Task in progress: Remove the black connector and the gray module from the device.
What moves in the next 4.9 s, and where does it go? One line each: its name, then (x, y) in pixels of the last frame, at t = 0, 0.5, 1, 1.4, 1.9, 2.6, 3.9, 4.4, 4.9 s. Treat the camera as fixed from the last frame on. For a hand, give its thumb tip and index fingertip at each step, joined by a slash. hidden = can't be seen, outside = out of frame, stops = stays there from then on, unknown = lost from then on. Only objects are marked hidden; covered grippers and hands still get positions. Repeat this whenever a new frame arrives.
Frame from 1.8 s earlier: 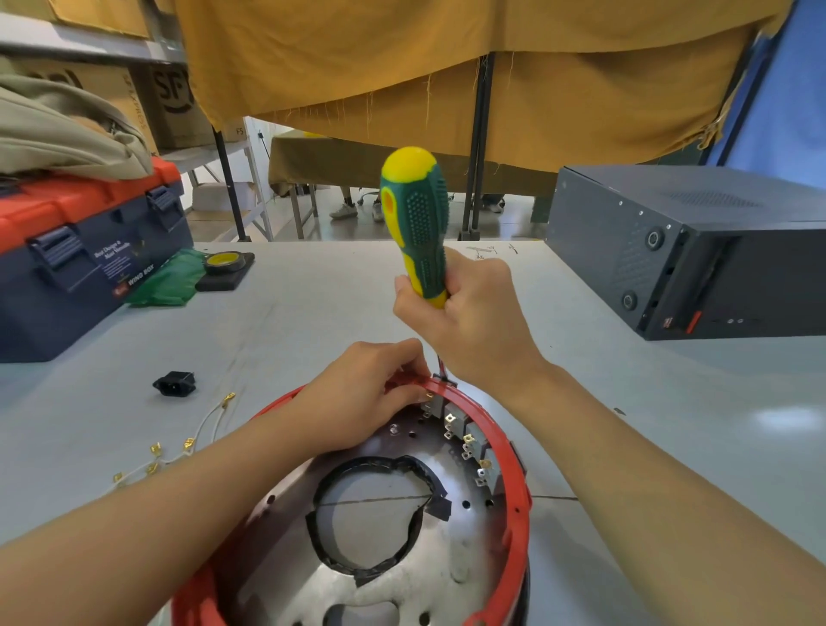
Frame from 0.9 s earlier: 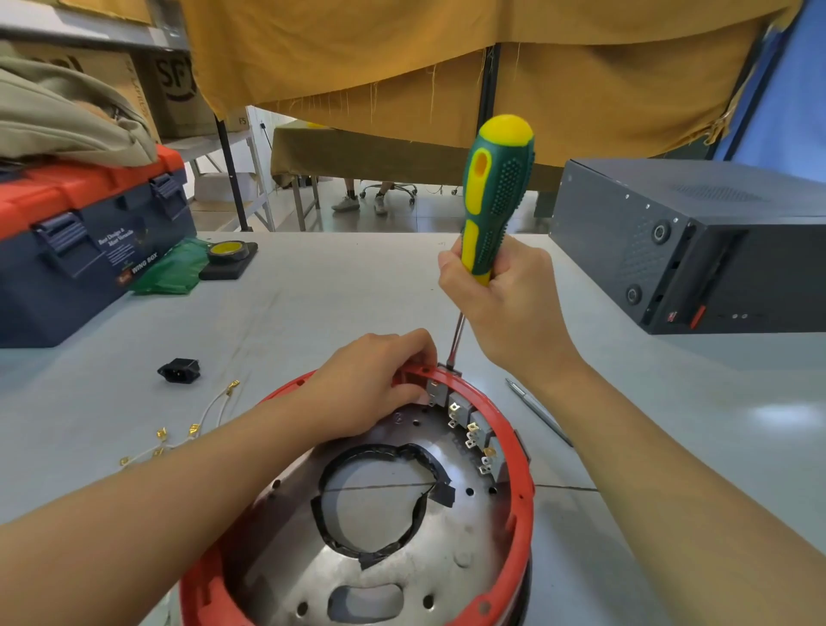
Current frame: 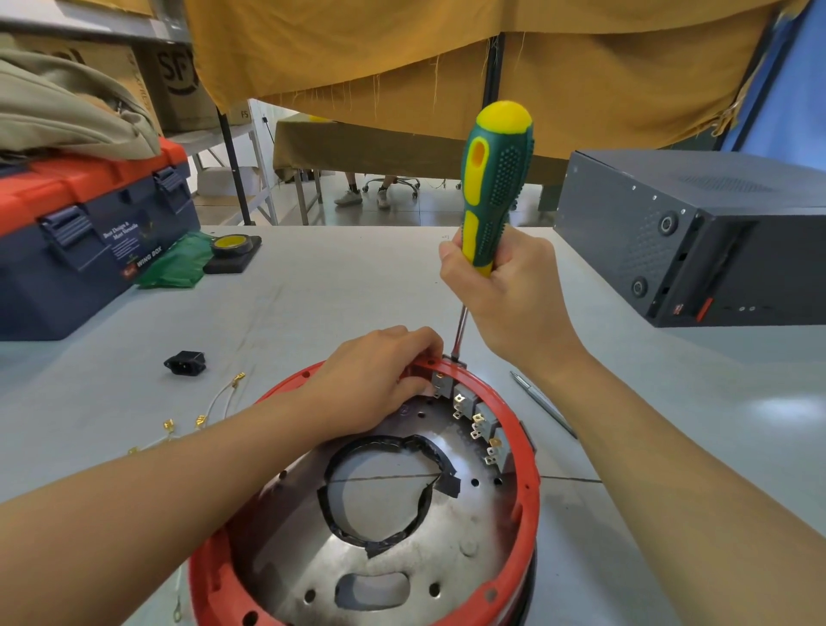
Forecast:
green and yellow screwdriver: (488, 210) (498, 210) (479, 209) (489, 210) (494, 212) (490, 213) (504, 212) (496, 234) (522, 226)
gray switch module: (443, 385) (442, 384) (443, 384) (442, 383) (442, 383) (443, 383) (444, 383) (461, 362) (455, 360)
left hand: (439, 377)/(440, 349) (437, 381)/(443, 349) (440, 373)/(444, 349) (437, 372)/(444, 350) (452, 385)/(440, 358) (453, 383)/(430, 364) (438, 368)/(437, 352) (435, 359)/(436, 353) (440, 360)/(442, 338)
right hand: (445, 238)/(459, 275) (450, 239)/(461, 277) (438, 242)/(457, 280) (446, 241)/(459, 282) (449, 239)/(463, 280) (446, 240)/(462, 281) (456, 240)/(465, 281) (458, 259)/(474, 296) (473, 245)/(485, 288)

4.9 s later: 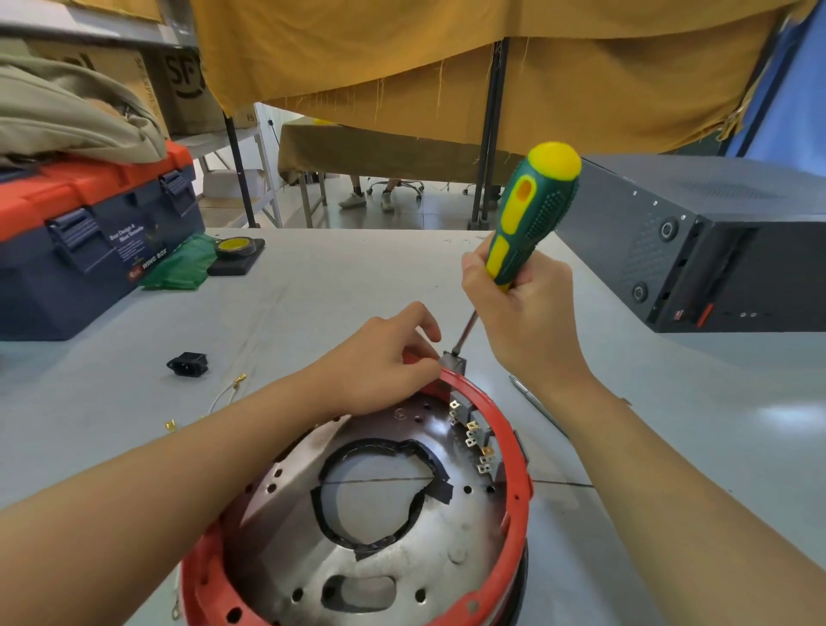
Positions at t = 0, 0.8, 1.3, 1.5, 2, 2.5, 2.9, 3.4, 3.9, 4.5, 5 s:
green and yellow screwdriver: (519, 232) (580, 282) (539, 325) (533, 334) (539, 335) (530, 349) (543, 332) (525, 426) (515, 454) (521, 458) (521, 458)
round red and metal appliance base: (359, 506) (367, 492) (367, 492) (367, 492) (367, 492) (367, 492) (360, 508) (358, 521) (348, 520) (348, 518) (348, 510)
gray switch module: (452, 364) (400, 324) (257, 328) (237, 344) (243, 352) stops
left hand: (438, 363)/(440, 341) (395, 338)/(406, 311) (255, 340)/(262, 322) (231, 353)/(237, 343) (250, 360)/(252, 333) (275, 336)/(271, 310) (443, 386)/(457, 353) (446, 385)/(451, 368) (435, 384)/(442, 369) (441, 381)/(450, 366) (438, 381)/(449, 371)
right hand: (470, 251)/(483, 293) (509, 272)/(508, 271) (485, 320)/(479, 317) (478, 328)/(472, 325) (482, 328)/(477, 326) (474, 338)/(474, 337) (486, 320)/(507, 337) (507, 426)/(474, 373) (492, 416)/(458, 389) (485, 369)/(472, 368) (463, 376)/(455, 382)

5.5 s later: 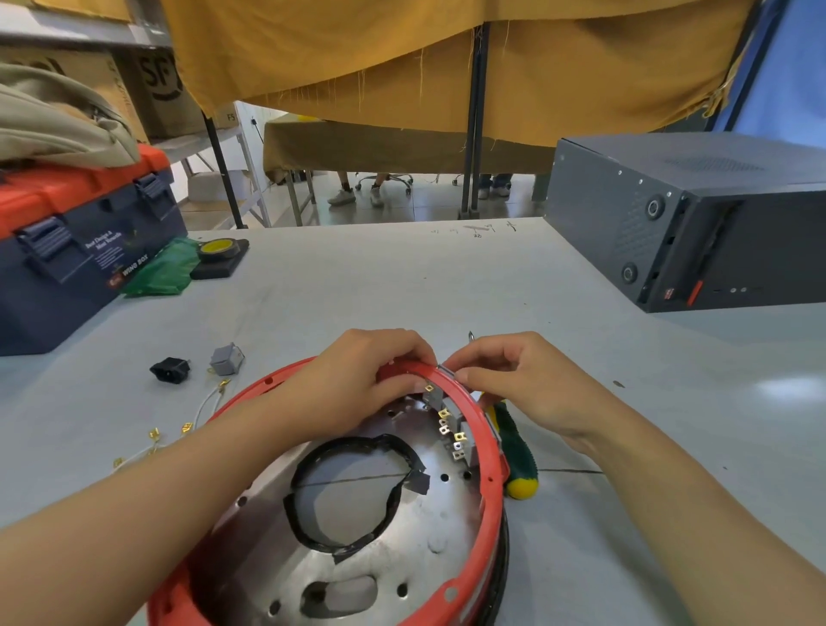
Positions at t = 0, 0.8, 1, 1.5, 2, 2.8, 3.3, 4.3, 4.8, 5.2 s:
gray switch module: (434, 392) (432, 394) (433, 395) (431, 395) (432, 395) (430, 397) (431, 394) (444, 378) (446, 377) (463, 346)
left hand: (428, 376)/(436, 364) (423, 390)/(435, 366) (425, 392)/(435, 366) (421, 388)/(432, 368) (419, 385)/(430, 367) (439, 401)/(435, 368) (444, 400)/(428, 372) (448, 397)/(428, 372) (425, 392)/(436, 368) (439, 366)/(445, 344)
right hand: (453, 372)/(438, 372) (455, 368)/(433, 362) (456, 372)/(432, 364) (456, 373)/(434, 364) (456, 373)/(437, 364) (455, 371)/(435, 362) (459, 372)/(435, 363) (458, 371)/(437, 358) (455, 379)/(438, 358) (460, 355)/(465, 323)

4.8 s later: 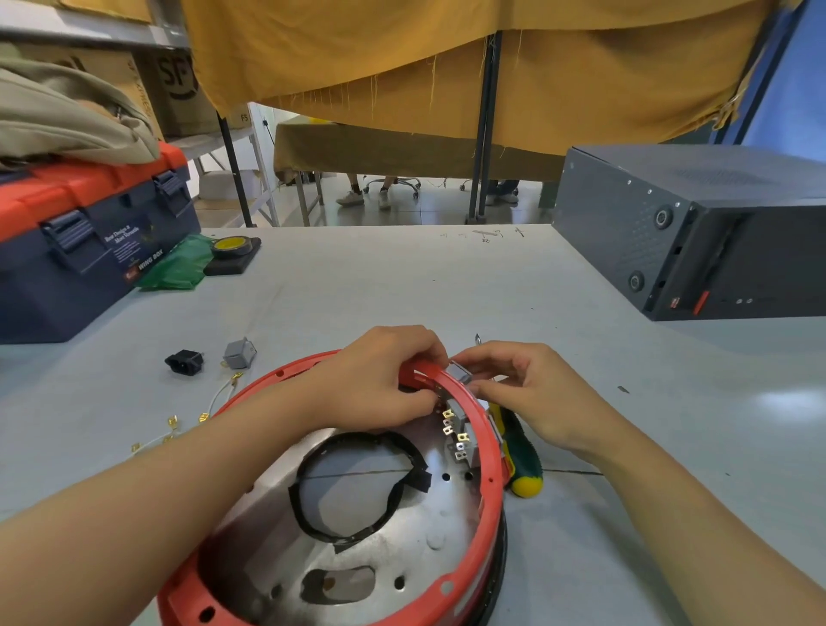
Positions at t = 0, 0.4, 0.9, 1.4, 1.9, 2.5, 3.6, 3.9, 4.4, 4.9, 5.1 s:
round red and metal appliance base: (338, 501) (339, 498) (339, 494) (346, 490) (345, 483) (344, 491) (355, 484) (358, 478) stops
gray switch module: (458, 374) (474, 345) (450, 344) (272, 317) (273, 351) hidden (273, 351) stops
gray switch module: (454, 416) (454, 416) (454, 416) (454, 416) (454, 416) (454, 416) (454, 416) (429, 375) (410, 367) stops
left hand: (435, 389)/(446, 367) (449, 364)/(456, 344) (446, 345)/(452, 330) (286, 327)/(289, 295) (288, 353)/(283, 334) (364, 331)/(369, 311) (432, 360)/(419, 350) (427, 348)/(406, 340) (404, 357)/(408, 347) (404, 355)/(406, 351) (403, 356)/(405, 353)
right hand: (464, 378)/(449, 357) (470, 354)/(476, 323) (454, 355)/(448, 317) (440, 379)/(424, 360) (439, 381)/(422, 364) (446, 374)/(430, 368) (438, 377)/(437, 363) (432, 371)/(431, 354) (413, 358)/(417, 355) (410, 357)/(426, 351) (408, 357)/(426, 352)

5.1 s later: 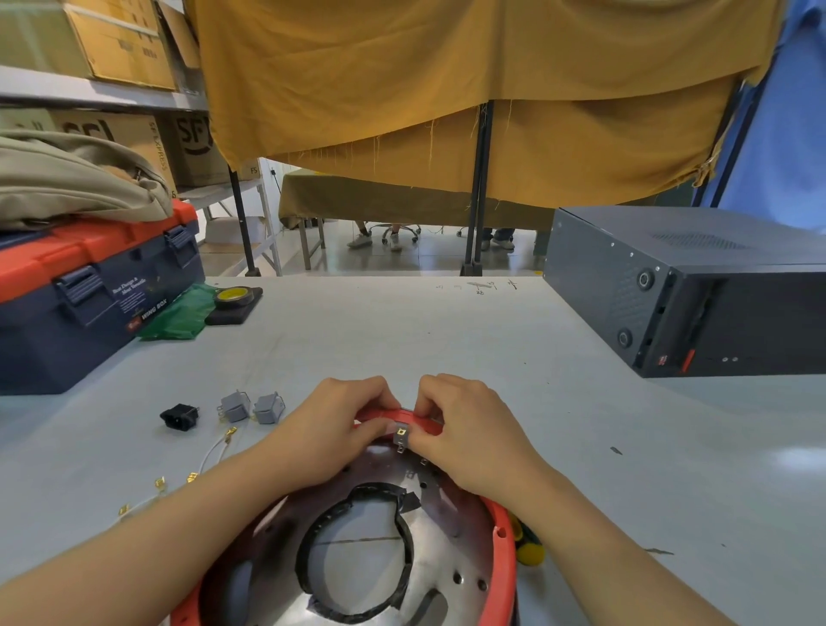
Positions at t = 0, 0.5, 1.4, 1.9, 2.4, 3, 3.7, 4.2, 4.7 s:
gray switch module: (401, 436) (403, 434) (406, 430) (408, 431) (405, 433) (399, 436) (408, 418) (410, 414) (416, 387)
left hand: (396, 417)/(398, 414) (395, 416)/(394, 413) (399, 435)/(395, 411) (399, 435)/(393, 412) (397, 431)/(392, 411) (396, 428)/(389, 411) (394, 417)/(404, 401) (393, 414)/(406, 402) (411, 392)/(411, 372)
right hand: (401, 418)/(418, 414) (402, 416)/(420, 411) (403, 422)/(416, 401) (408, 422)/(415, 396) (406, 420)/(417, 398) (411, 421)/(416, 396) (429, 401)/(402, 395) (421, 403)/(399, 396) (421, 394)/(414, 366)

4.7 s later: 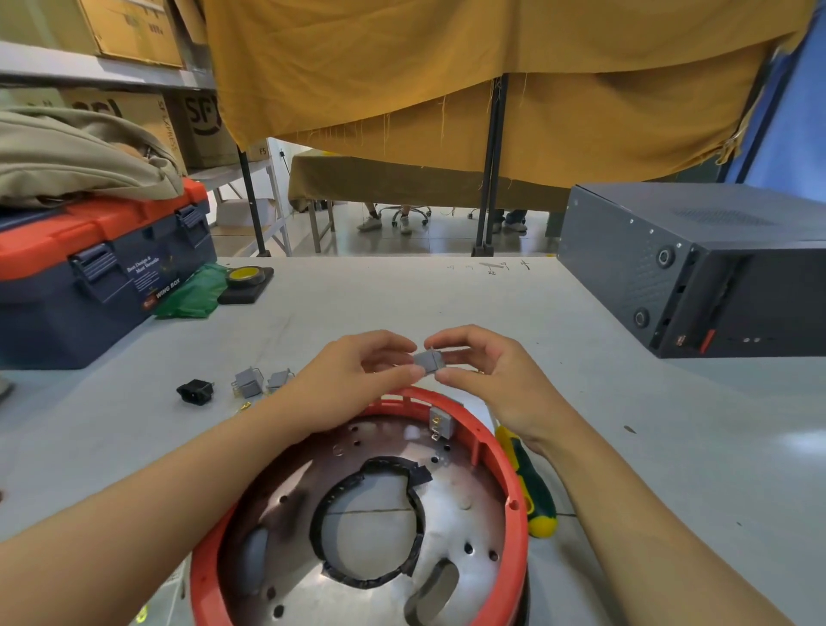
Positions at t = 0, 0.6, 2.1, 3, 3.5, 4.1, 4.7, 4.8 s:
round red and metal appliance base: (364, 521) (373, 519) (370, 531) (368, 540) stops
gray switch module: (429, 361) (316, 329) (311, 385) stops
left hand: (423, 368)/(422, 348) (322, 333)/(324, 311) (432, 409)/(444, 394) (429, 402)/(438, 398) (431, 400)/(437, 396) (430, 421)/(437, 393) stops
right hand: (433, 370)/(426, 343) (413, 386)/(404, 359) (434, 417)/(452, 398) (439, 411)/(476, 416) (442, 405)/(474, 410) (453, 394)/(457, 389) (461, 400)/(434, 391) (462, 399)/(435, 392)

